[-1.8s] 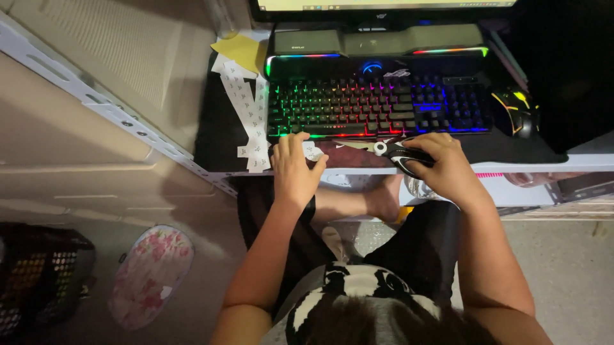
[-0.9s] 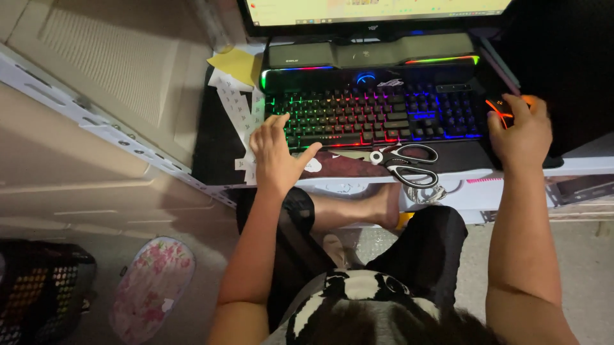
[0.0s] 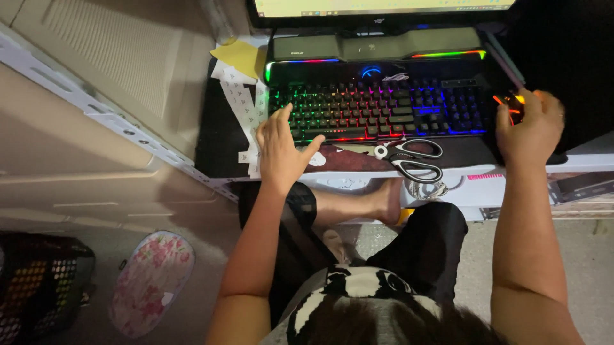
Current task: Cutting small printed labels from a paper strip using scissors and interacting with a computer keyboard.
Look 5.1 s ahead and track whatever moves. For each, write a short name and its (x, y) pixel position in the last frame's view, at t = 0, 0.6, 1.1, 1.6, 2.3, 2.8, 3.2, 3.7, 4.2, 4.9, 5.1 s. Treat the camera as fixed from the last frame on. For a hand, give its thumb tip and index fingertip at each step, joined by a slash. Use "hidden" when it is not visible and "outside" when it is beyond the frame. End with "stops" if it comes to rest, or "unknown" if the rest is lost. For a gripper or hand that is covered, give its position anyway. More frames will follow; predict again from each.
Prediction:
left hand: (321, 137)/(290, 106) (322, 136)/(295, 114) (322, 135)/(295, 112) (331, 139)/(313, 112) (328, 133)/(303, 102) stops
right hand: (508, 105)/(520, 89) (362, 143)/(376, 96) (357, 139)/(376, 92) (346, 147)/(354, 110) (347, 144)/(352, 137) (330, 134)/(335, 129) (351, 126)/(346, 101) (361, 123)/(355, 111) (406, 122)/(403, 107) (347, 137)/(350, 100) (317, 140)/(321, 99)

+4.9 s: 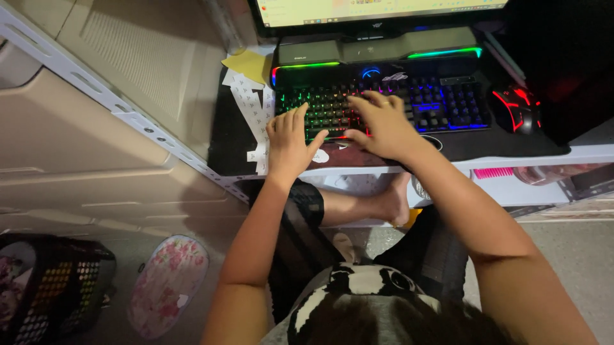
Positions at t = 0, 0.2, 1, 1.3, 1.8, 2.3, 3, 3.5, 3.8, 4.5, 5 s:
black and white scissors: (384, 148) (384, 148) (384, 148) (384, 148) (383, 148) (389, 151) (413, 178) (381, 193) (363, 204) stops
small white printed paper label: hidden hidden hidden hidden hidden (261, 160) (271, 150) (316, 145) (345, 166) (352, 175) (352, 174)
left hand: (327, 132)/(306, 106) (323, 133)/(304, 105) (327, 132)/(305, 105) (323, 128)/(303, 104) (265, 159)/(240, 138) (267, 168)/(256, 150) (267, 155)/(266, 154) (311, 151)/(304, 142) (340, 171)/(332, 158) (350, 182)/(344, 172) (351, 182)/(343, 171)
right hand: (347, 134)/(349, 100) (319, 137)/(321, 100) (376, 122)/(388, 99) (382, 127)/(395, 110) (403, 160)/(409, 145) (429, 180)/(423, 157) (427, 210)/(430, 175) (370, 234)/(367, 188) (372, 259)/(344, 208) (378, 257)/(347, 209) (378, 250)/(353, 200)

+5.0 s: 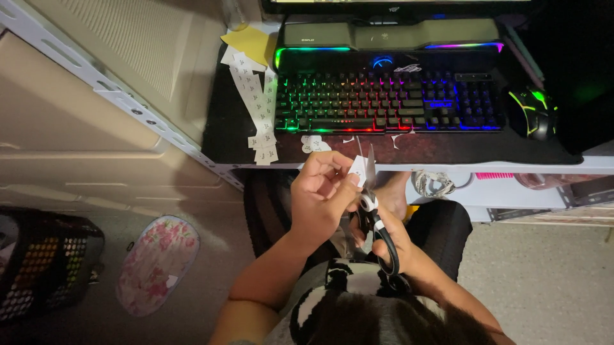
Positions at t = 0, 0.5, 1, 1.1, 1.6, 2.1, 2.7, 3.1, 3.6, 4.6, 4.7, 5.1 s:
left hand: (357, 178)/(349, 166) (358, 176)/(351, 163) (358, 175)/(353, 162) (358, 175)/(353, 162) (355, 174)/(349, 161) (356, 174)/(353, 163) (356, 174)/(354, 163) (357, 174)/(356, 164) (362, 174)/(360, 165) (364, 173)/(362, 163) (363, 172)/(360, 164) (362, 171)/(357, 162)
right hand: (379, 250)/(355, 195) (379, 248)/(356, 199) (379, 245)/(362, 195) (380, 244)/(362, 193) (379, 246)/(360, 196) (380, 248)/(360, 195) (382, 246)/(365, 195) (384, 250)/(358, 207) (384, 248)/(366, 195) (386, 249)/(365, 199) (387, 250)/(361, 207) (384, 250)/(360, 214)

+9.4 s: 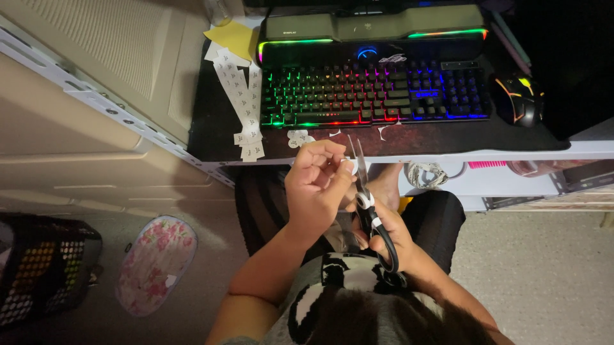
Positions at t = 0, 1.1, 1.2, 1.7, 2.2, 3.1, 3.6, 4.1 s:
left hand: (348, 164)/(341, 151) (351, 162)/(340, 147) (349, 161)/(340, 148) (351, 161)/(341, 148) (351, 161)/(340, 147) (345, 160)/(336, 145) (347, 169)/(345, 165) (346, 168)/(346, 168)

